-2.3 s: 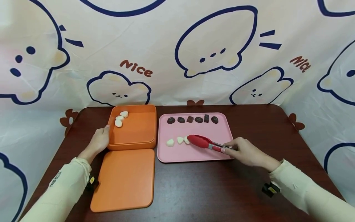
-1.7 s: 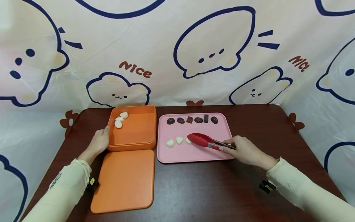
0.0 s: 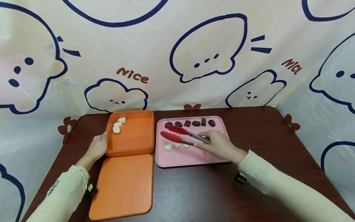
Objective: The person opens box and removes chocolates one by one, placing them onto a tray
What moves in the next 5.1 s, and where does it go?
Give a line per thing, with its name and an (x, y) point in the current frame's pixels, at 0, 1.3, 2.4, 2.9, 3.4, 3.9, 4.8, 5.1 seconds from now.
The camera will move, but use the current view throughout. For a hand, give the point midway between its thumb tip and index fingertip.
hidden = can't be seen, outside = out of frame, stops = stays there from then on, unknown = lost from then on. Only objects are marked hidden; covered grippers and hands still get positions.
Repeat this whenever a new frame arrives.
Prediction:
red-tipped metal tongs: (184, 136) (155, 128) (135, 133) (134, 133) (136, 133) (141, 133) (149, 133) (153, 133)
white oval chocolate: (116, 129) (116, 129) (116, 129) (116, 129) (118, 128) (121, 127) (128, 125) (132, 126)
right hand: (191, 144) (162, 135) (139, 138) (136, 137) (138, 137) (145, 138) (153, 136) (158, 138)

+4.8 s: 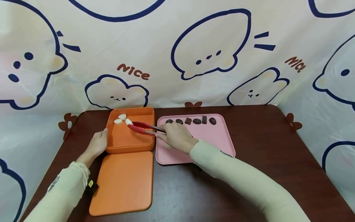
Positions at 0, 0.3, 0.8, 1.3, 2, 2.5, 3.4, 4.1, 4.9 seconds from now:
red-tipped metal tongs: (150, 130) (154, 131) (161, 132) (172, 132) (188, 137) (201, 141) (216, 148) (217, 148) (214, 139)
white oval chocolate: (129, 122) (132, 123) (140, 124) (150, 122) (166, 126) (179, 130) (194, 137) (193, 140) (195, 141)
right hand: (153, 134) (159, 136) (169, 138) (178, 139) (194, 143) (207, 146) (223, 154) (227, 156) (220, 145)

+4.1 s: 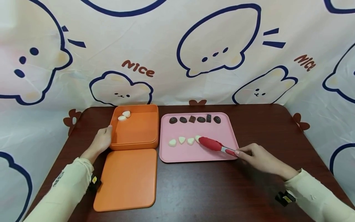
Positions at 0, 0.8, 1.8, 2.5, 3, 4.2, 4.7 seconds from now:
red-tipped metal tongs: (222, 147) (218, 138) (195, 129) (182, 127) (171, 127) (155, 121) (147, 118)
right hand: (231, 156) (225, 145) (203, 140) (188, 135) (178, 132) (158, 125) (151, 121)

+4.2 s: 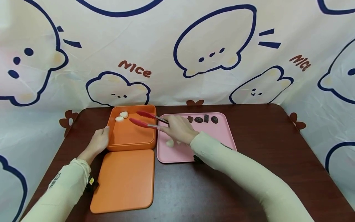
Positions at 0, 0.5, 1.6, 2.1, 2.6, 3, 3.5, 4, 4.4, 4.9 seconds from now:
red-tipped metal tongs: (152, 121) (145, 119) (137, 117) (140, 117) (142, 120) (144, 123) (147, 127) (150, 130) (157, 132) (166, 133)
white angular chocolate: (124, 115) (124, 115) (123, 114) (123, 112) (124, 114) (124, 117) (125, 120) (127, 122) (134, 123) (142, 123)
right hand: (156, 126) (148, 122) (140, 115) (142, 122) (148, 126) (150, 128) (153, 131) (157, 136) (166, 140) (175, 142)

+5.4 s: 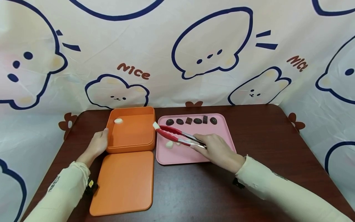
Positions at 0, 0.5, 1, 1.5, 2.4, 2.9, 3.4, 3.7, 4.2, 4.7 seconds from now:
red-tipped metal tongs: (179, 136) (191, 138) (203, 141) (216, 143) (227, 150) (228, 148) (229, 146) (227, 146) (218, 140) (211, 132)
white angular chocolate: (156, 126) (168, 127) (180, 129) (192, 130) (203, 139) stops
right hand: (188, 146) (199, 148) (210, 149) (223, 151) (235, 155) (236, 154) (237, 152) (235, 152) (226, 147) (218, 139)

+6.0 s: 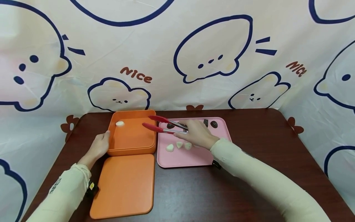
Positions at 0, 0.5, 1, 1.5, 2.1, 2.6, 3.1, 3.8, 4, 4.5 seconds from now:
red-tipped metal tongs: (166, 126) (152, 124) (143, 124) (138, 125) (136, 125) (137, 126) (141, 128) (146, 131) (151, 133) (161, 138)
white rounded chocolate: (120, 123) (120, 123) (120, 123) (120, 123) (120, 123) (120, 122) (121, 123) (125, 125) (130, 127) (138, 131)
right hand: (172, 130) (157, 127) (148, 130) (142, 130) (138, 130) (143, 131) (147, 133) (155, 138) (158, 139) (170, 147)

